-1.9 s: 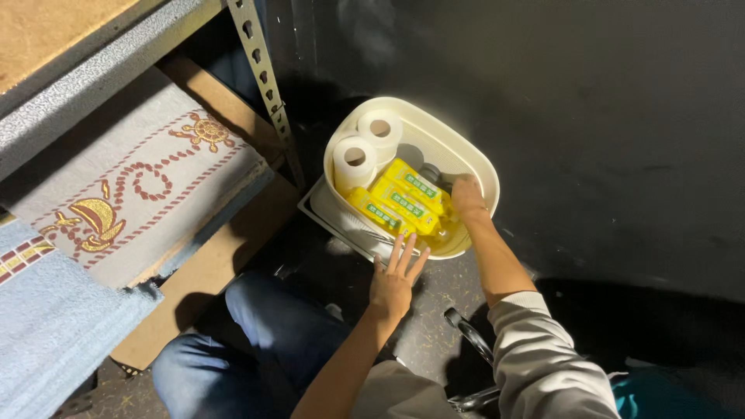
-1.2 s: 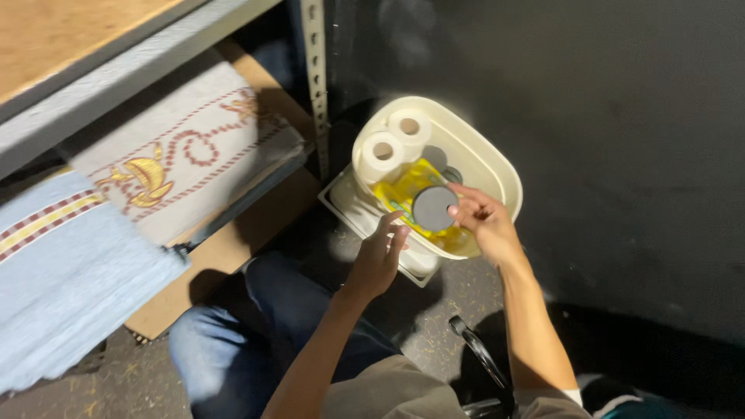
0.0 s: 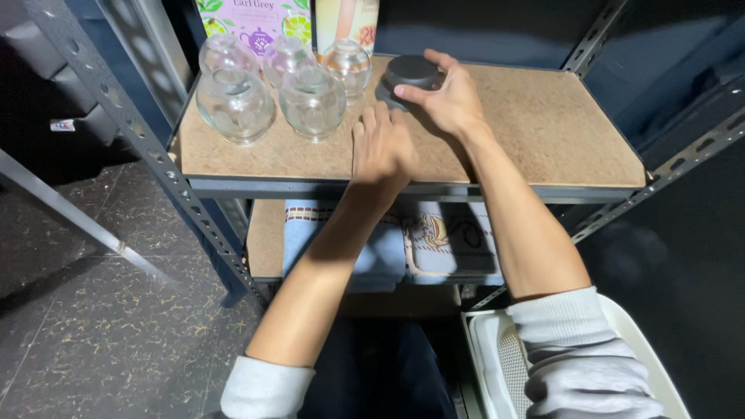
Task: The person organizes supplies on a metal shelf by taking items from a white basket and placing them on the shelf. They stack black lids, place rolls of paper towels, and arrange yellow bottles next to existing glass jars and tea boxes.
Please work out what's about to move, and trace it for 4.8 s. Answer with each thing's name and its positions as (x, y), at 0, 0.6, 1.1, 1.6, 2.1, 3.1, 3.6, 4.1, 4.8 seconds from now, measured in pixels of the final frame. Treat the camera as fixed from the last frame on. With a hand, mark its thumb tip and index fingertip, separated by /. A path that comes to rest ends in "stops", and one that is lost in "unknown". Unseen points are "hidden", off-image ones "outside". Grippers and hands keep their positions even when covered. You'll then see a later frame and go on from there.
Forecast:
black round disc: (412, 71) (400, 78) (396, 79) (397, 79) (390, 78) stops
black round disc: hidden hidden hidden hidden hidden (599, 361) (647, 399) (502, 364) (418, 53)
left hand: (400, 133)/(397, 122) (409, 142)/(397, 105) (411, 138)/(394, 100) (413, 140)/(397, 104) (429, 144)/(431, 147) outside outside (504, 360)/(497, 363) (406, 111)/(407, 102)
right hand: (396, 91)/(424, 52) (395, 102)/(423, 58) (392, 104)/(417, 60) (396, 109)/(428, 62) (502, 231)/(522, 177) (595, 365)/(610, 367) (667, 411)/(669, 406) (503, 392)/(528, 346) (401, 73)/(438, 29)

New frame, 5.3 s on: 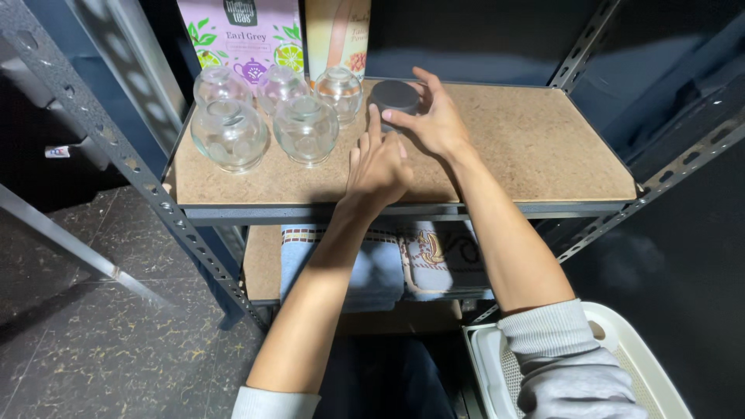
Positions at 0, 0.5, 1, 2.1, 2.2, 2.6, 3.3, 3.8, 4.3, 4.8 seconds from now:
black round disc: hidden hidden hidden hidden hidden (641, 411) (664, 414) (506, 373) (443, 123) (394, 74)
left hand: (398, 157)/(400, 156) (395, 164)/(399, 160) (396, 151)/(396, 143) outside outside outside outside (483, 371)/(484, 359) (400, 125)/(409, 137) (385, 152)/(367, 105)
right hand: (385, 114)/(413, 68) (387, 114)/(419, 72) (384, 130)/(432, 76) outside/(632, 416) (626, 418)/(630, 415) (615, 416)/(622, 414) outside (498, 391)/(511, 361) (425, 152)/(461, 95) (384, 91)/(412, 59)

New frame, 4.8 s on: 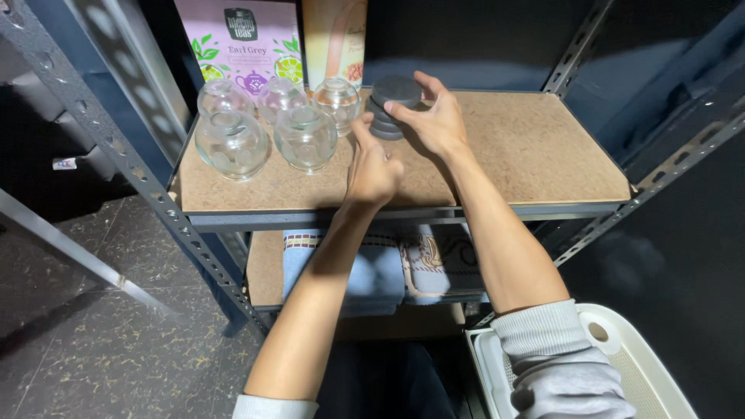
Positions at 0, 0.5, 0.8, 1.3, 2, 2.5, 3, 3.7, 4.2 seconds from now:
black round disc: hidden hidden hidden hidden hidden hidden hidden outside (637, 413)
left hand: (390, 162)/(372, 119) (389, 158)/(365, 96) (390, 155)/(364, 95) (392, 151)/(364, 94) (435, 193)/(439, 191) outside outside outside outside/(582, 395)
right hand: (387, 106)/(414, 75) (384, 111)/(416, 72) (385, 112)/(413, 77) (385, 110)/(410, 77) (508, 283)/(521, 248) outside outside outside outside/(658, 412)

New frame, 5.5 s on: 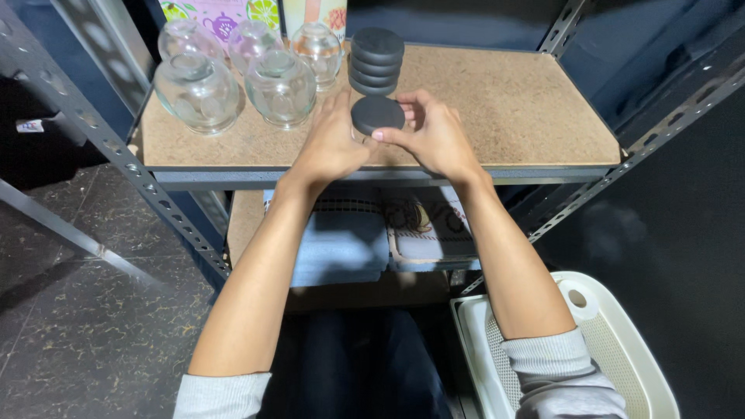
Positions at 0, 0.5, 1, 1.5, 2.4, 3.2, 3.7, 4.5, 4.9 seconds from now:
black round disc: (592, 372) (592, 372) (592, 372) (592, 372) (598, 369) (508, 350) (414, 147) (377, 99) (377, 97)
left hand: (377, 138)/(349, 86) (367, 136)/(343, 85) (379, 146)/(375, 116) (507, 373)/(536, 355) outside/(550, 393) (504, 349)/(501, 323) (390, 144)/(390, 125) (346, 143)/(344, 80) (348, 147)/(342, 82)
right hand: (370, 139)/(396, 102) (368, 140)/(397, 93) (417, 185)/(443, 134) (542, 355)/(543, 346) (590, 367)/(598, 368) (531, 370)/(535, 340) (405, 187)/(447, 120) (376, 117)/(396, 77) (371, 127)/(394, 76)

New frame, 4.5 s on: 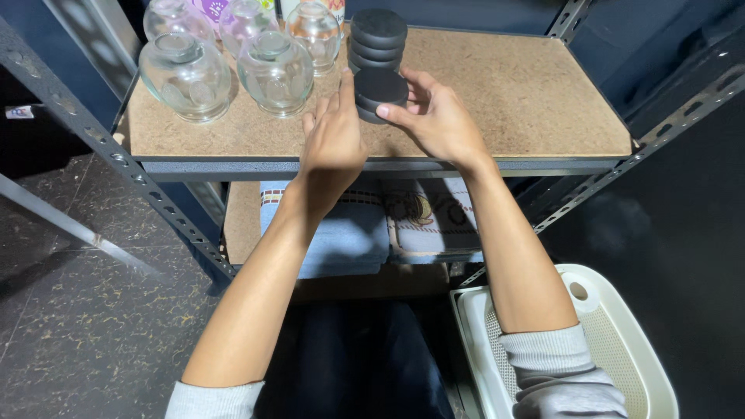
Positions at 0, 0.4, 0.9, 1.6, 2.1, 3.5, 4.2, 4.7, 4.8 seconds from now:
black round disc: (579, 333) (579, 333) (579, 333) (579, 333) (578, 331) (440, 227) (378, 66) stops
left hand: (349, 136)/(346, 70) (350, 140)/(345, 72) (381, 171)/(396, 110) (531, 399)/(572, 398) (522, 405)/(564, 395) (443, 218)/(416, 205) (357, 112)/(343, 48) (352, 118)/(347, 55) (350, 116)/(344, 55)
right hand: (380, 109)/(401, 67) (375, 120)/(399, 66) (423, 177)/(462, 112) (595, 351)/(594, 348) (580, 343)/(576, 344) (424, 265)/(463, 197) (363, 89)/(393, 34) (371, 94)/(393, 49) (369, 94)/(392, 50)

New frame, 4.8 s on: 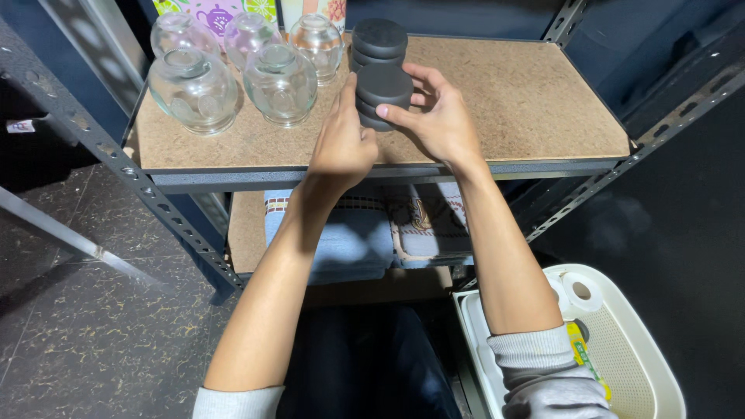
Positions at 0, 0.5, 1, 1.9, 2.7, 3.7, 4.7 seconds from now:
black round disc: (384, 84) (384, 87) (369, 91) stops
black round disc: (582, 331) (582, 331) (582, 331) (582, 329) (623, 345) (398, 66) (377, 69)
left hand: (360, 133)/(353, 74) (366, 132)/(349, 74) (472, 279)/(493, 249) outside/(575, 374) outside/(570, 375) (366, 65)/(370, 53) (348, 110)/(343, 46)
right hand: (380, 112)/(400, 68) (379, 120)/(414, 66) (472, 273)/(481, 256) (578, 328)/(585, 330) (633, 354)/(637, 359) (390, 98)/(426, 38) (376, 95)/(399, 52)

